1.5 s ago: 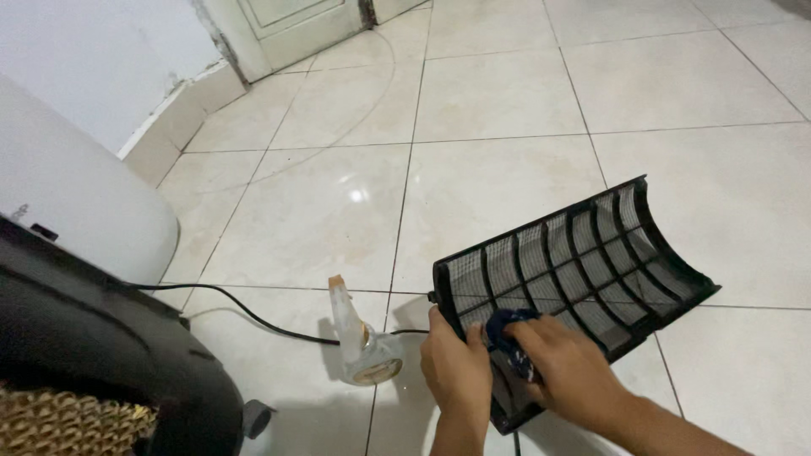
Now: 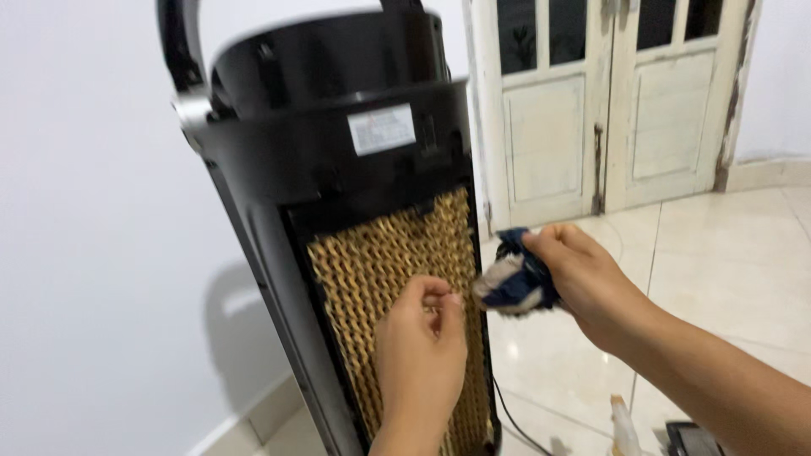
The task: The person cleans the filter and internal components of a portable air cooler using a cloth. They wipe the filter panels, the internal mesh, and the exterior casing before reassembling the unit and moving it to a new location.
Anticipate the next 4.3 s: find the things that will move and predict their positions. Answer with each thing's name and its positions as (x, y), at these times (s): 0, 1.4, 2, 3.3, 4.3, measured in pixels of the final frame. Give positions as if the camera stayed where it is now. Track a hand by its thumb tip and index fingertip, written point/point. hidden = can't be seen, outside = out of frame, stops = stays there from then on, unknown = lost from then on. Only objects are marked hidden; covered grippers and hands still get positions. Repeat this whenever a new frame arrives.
dark blue patterned cloth: (517, 276) (419, 189) (656, 175) (619, 282) (652, 283)
framed tan honeycomb cooling pad: (399, 329) (376, 283) (561, 230) (629, 398) (622, 397)
left hand: (456, 302)/(446, 300) (309, 236)/(253, 200) (558, 149)/(462, 151) (586, 349)/(557, 334) (594, 354)/(552, 334)
right hand: (536, 228)/(531, 242) (408, 208)/(418, 186) (619, 203)/(627, 164) (608, 281)/(604, 287) (657, 252)/(647, 268)

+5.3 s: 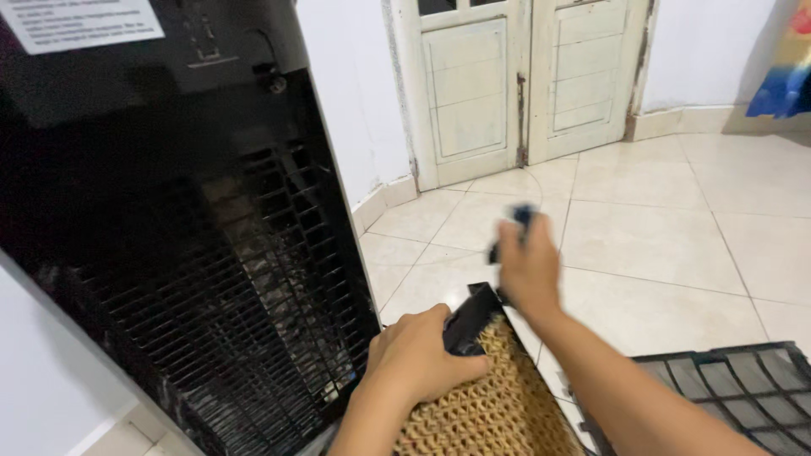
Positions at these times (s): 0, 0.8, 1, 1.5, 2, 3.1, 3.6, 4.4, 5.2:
dark blue patterned cloth: (514, 234) (456, 271) (456, 281) (474, 276) (499, 263) (702, 364) (661, 299) (683, 293) (490, 345)
framed tan honeycomb cooling pad: (488, 399) (505, 409) (529, 384) (541, 374) (551, 367) (605, 330) (597, 350) (574, 344) (567, 356)
left hand: (487, 368)/(450, 345) (483, 336)/(453, 296) (487, 336)/(457, 307) (501, 335)/(473, 297) (520, 318)/(490, 285) (578, 282)/(538, 245) (648, 277)/(594, 227) (551, 393)/(518, 362) (521, 397)/(496, 378)
right hand: (488, 225)/(499, 227) (445, 270)/(443, 278) (455, 283)/(455, 285) (489, 288)/(486, 289) (517, 276)/(511, 291) (687, 325)/(679, 337) (614, 299)/(601, 278) (660, 258)/(673, 260) (524, 355)/(508, 322)

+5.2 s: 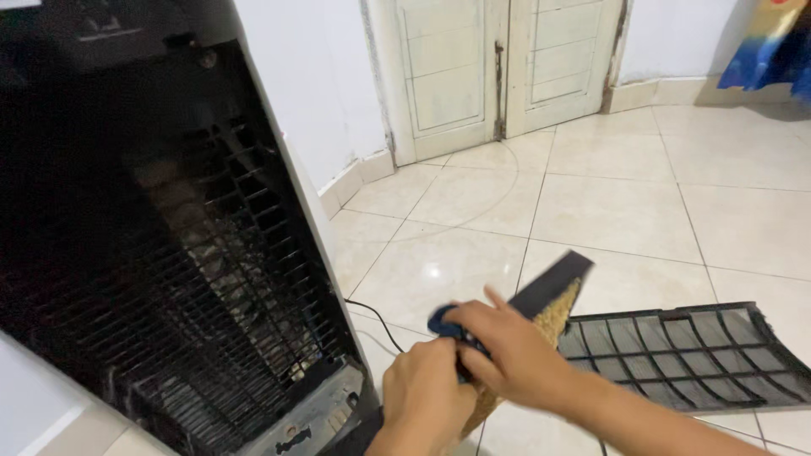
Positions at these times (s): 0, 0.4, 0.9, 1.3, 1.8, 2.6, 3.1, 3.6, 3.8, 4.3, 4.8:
dark blue patterned cloth: (454, 327) (467, 310) (565, 253) (554, 252) (558, 289) (457, 304) (605, 272) (499, 207) (506, 197) (594, 153) (581, 201)
framed tan honeycomb cooling pad: (526, 336) (519, 346) (504, 336) (524, 336) (516, 350) (526, 344) (504, 346) (492, 325) (494, 310) (530, 294) (575, 291)
left hand: (481, 377)/(458, 359) (485, 390)/(466, 356) (431, 375)/(404, 341) (470, 357)/(450, 332) (464, 359)/(448, 318) (469, 335)/(449, 308) (476, 324)/(453, 315) (508, 277)/(464, 258) (503, 312)/(442, 273) (500, 315)/(471, 289) (558, 294)/(533, 276)
right hand: (487, 335)/(471, 303) (486, 321)/(476, 301) (557, 255)/(561, 239) (541, 256)/(539, 253) (539, 290)/(537, 281) (484, 317)/(476, 294) (596, 261)/(591, 263) (476, 214)/(471, 209) (488, 212)/(489, 201) (565, 170)/(575, 152) (556, 199)/(573, 194)

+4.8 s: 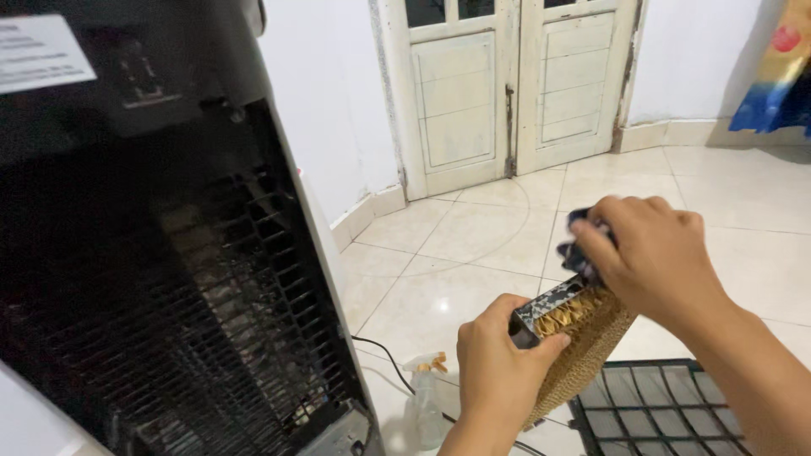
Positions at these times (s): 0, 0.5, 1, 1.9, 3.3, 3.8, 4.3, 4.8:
dark blue patterned cloth: (585, 243) (584, 239) (614, 205) (517, 282) (501, 269) (501, 265) (483, 305) (507, 291)
framed tan honeycomb cooling pad: (580, 336) (589, 335) (585, 334) (455, 347) (478, 359) (518, 384) (526, 325) (507, 320)
left hand: (564, 338)/(538, 318) (574, 339)/(543, 319) (564, 341)/(534, 320) (443, 295)/(421, 261) (468, 332)/(439, 301) (442, 308)/(439, 311) (398, 309)/(412, 307) (386, 305)/(399, 298)
right hand: (560, 240)/(577, 236) (541, 248)/(566, 243) (585, 216)/(602, 212) (499, 295)/(501, 269) (501, 281)/(498, 266) (496, 273)/(504, 267) (457, 327)/(475, 306) (486, 312)/(502, 292)

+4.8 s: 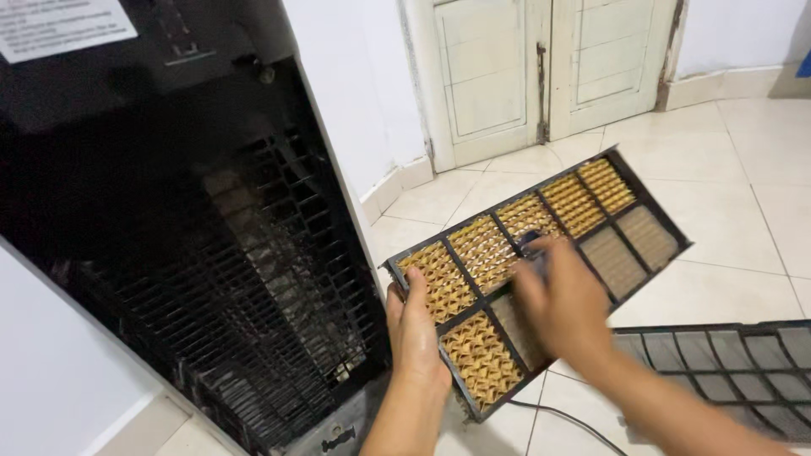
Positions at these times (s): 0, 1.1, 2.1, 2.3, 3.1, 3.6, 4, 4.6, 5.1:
dark blue patterned cloth: (532, 251) (526, 263) (645, 280) (784, 250) (727, 287) (593, 316) (557, 300) (593, 264) (409, 264)
framed tan honeycomb cooling pad: (532, 279) (540, 260) (492, 300) (513, 297) (546, 280) (572, 262) (585, 317) (514, 354) (267, 430)
left hand: (410, 266)/(422, 260) (401, 259)/(417, 253) (349, 278)/(348, 300) (350, 274)/(350, 295) (402, 268)/(424, 274) (432, 263)/(442, 265) (466, 275)/(474, 279) (428, 279)/(420, 277) (328, 389)/(316, 370)
right hand: (510, 272)/(527, 253) (539, 281)/(547, 250) (634, 299)/(651, 262) (742, 258)/(751, 251) (704, 297)/(719, 285) (598, 339)/(604, 317) (561, 301)/(570, 280) (583, 254)/(587, 257) (410, 286)/(405, 235)

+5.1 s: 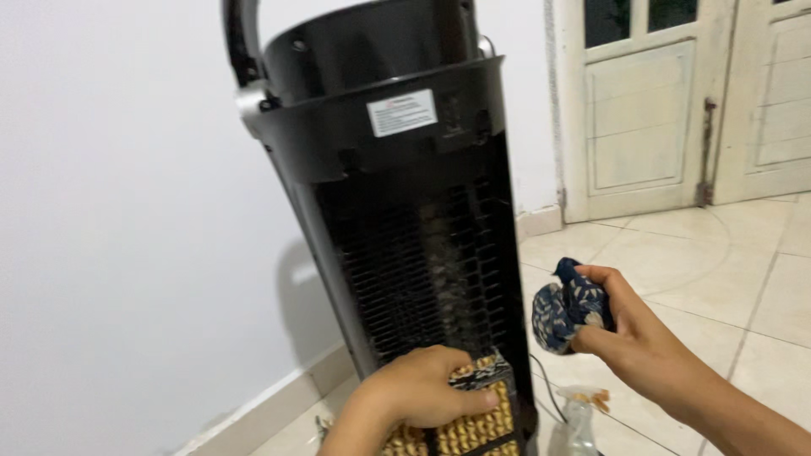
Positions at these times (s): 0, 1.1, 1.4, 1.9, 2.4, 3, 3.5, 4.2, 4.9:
dark blue patterned cloth: (570, 308) (494, 194) (487, 237) (467, 179) (414, 186) (402, 189) (431, 97) (481, 176) (500, 166)
framed tan honeycomb cooling pad: (456, 415) (387, 405) (348, 389) (348, 389) (348, 389) (348, 389) (348, 389) (353, 420) (357, 448)
left hand: (495, 400)/(473, 382) (441, 393)/(423, 362) (428, 318)/(410, 298) (334, 267)/(278, 192) (335, 279)/(275, 193) (336, 278)/(280, 193) (340, 246)/(259, 163) (359, 227)/(282, 125) (402, 431)/(376, 381)
right hand: (570, 329)/(568, 280) (499, 233)/(487, 199) (487, 257)/(493, 222) (425, 202)/(431, 169) (367, 205)/(378, 169) (396, 203)/(399, 173) (397, 149)/(407, 95) (451, 186)/(480, 162) (500, 221)/(511, 215)

